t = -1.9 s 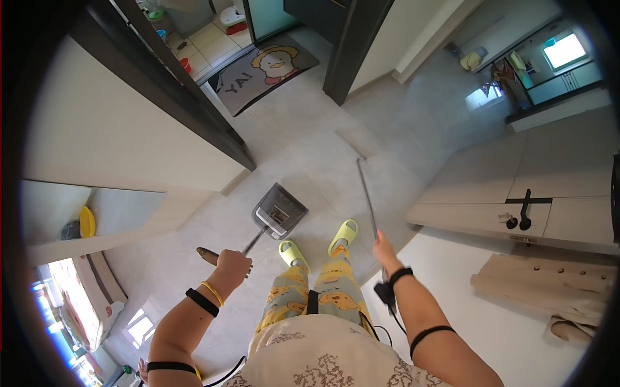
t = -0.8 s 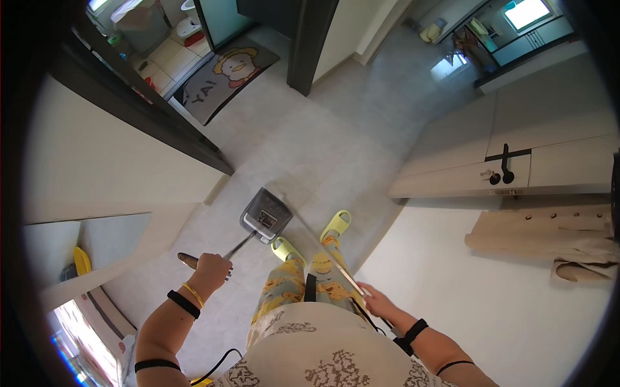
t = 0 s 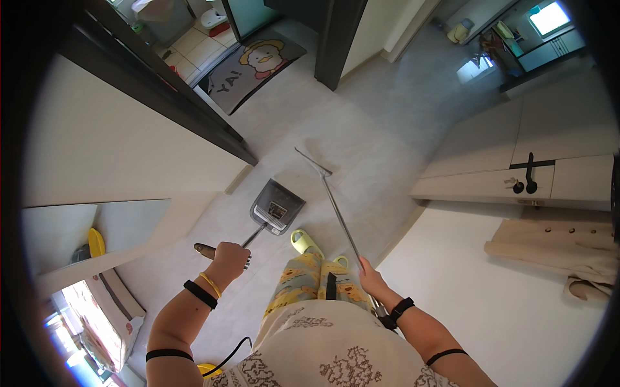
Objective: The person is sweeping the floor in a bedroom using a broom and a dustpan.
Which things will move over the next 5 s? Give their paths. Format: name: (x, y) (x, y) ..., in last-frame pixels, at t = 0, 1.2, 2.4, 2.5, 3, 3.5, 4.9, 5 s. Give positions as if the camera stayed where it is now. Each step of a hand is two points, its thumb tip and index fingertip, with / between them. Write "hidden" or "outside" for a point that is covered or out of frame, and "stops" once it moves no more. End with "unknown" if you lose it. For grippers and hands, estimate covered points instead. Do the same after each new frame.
gray long-handled dustpan: (276, 207) (272, 210) (266, 253) (262, 253) (260, 249) (269, 244) (352, 100) (352, 99)
metal-handled squeegee broom: (341, 218) (363, 200) (335, 259) (314, 286) (342, 215) (316, 278) (410, 112) (409, 107)
left hand: (237, 265)/(240, 261) (273, 327)/(272, 319) (248, 295)/(248, 292) (245, 295)/(245, 292) (236, 302)/(237, 297) (231, 300)/(233, 297) (303, 149)/(304, 147) (304, 146)/(305, 144)
right hand: (364, 272)/(364, 258) (398, 243)/(395, 230) (346, 306)/(349, 295) (334, 327)/(334, 315) (351, 256)/(352, 246) (349, 330)/(348, 318) (429, 152)/(430, 160) (429, 144)/(430, 152)

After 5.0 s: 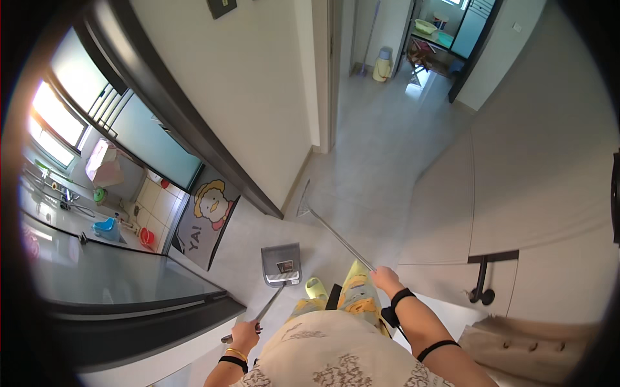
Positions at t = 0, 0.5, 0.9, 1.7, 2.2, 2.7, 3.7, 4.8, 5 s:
gray long-handled dustpan: (282, 265) (290, 248) (310, 229) (336, 187) (343, 173) (354, 169) (342, 172) (342, 163) (355, 146)
metal-handled squeegee broom: (342, 240) (379, 210) (350, 184) (374, 148) (406, 179) (389, 228) (348, 221) (386, 198) (406, 187)
left hand: (255, 332)/(257, 328) (275, 321)/(275, 318) (286, 308)/(287, 305) (284, 245)/(288, 242) (284, 207)/(288, 206) (287, 177)/(293, 177) (297, 180)/(298, 182) (283, 177)/(286, 177) (292, 168)/(296, 166)
right hand: (372, 272)/(377, 275) (416, 234)/(421, 238) (381, 208)/(385, 213) (392, 171)/(393, 176) (411, 209)/(409, 221) (390, 270)/(383, 283) (356, 278)/(362, 268) (381, 247)/(390, 240) (400, 234)/(407, 233)

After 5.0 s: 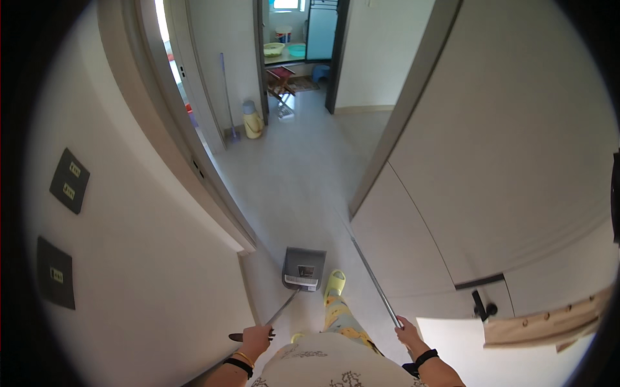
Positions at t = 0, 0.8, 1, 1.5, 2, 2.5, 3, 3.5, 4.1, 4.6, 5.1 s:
gray long-handled dustpan: (303, 270) (303, 179) (303, 174) (299, 172) (300, 172) (296, 173) (300, 168) (298, 177) (340, 157) (351, 161) (349, 163)
metal-handled squeegee broom: (372, 276) (362, 220) (363, 225) (347, 149) (329, 144) (333, 138) (340, 165) (344, 165) (377, 159) (383, 160) (376, 162)
left hand: (268, 339)/(269, 334) (298, 236)/(299, 234) (302, 232)/(301, 227) (322, 194)/(324, 189) (336, 179)/(330, 167) (328, 173)/(326, 168) (334, 178)/(328, 165) (264, 211)/(262, 214) (256, 221)/(256, 223) (255, 214)/(255, 217) (255, 207)/(254, 210)
right hand: (395, 329)/(398, 318) (387, 251)/(385, 244) (386, 255)/(389, 254) (379, 161)/(378, 160) (341, 145)/(341, 145) (324, 153)/(324, 153) (328, 168)/(332, 163) (350, 160)/(349, 159) (382, 152)/(383, 155) (382, 154)/(381, 157) (388, 150)/(389, 157)

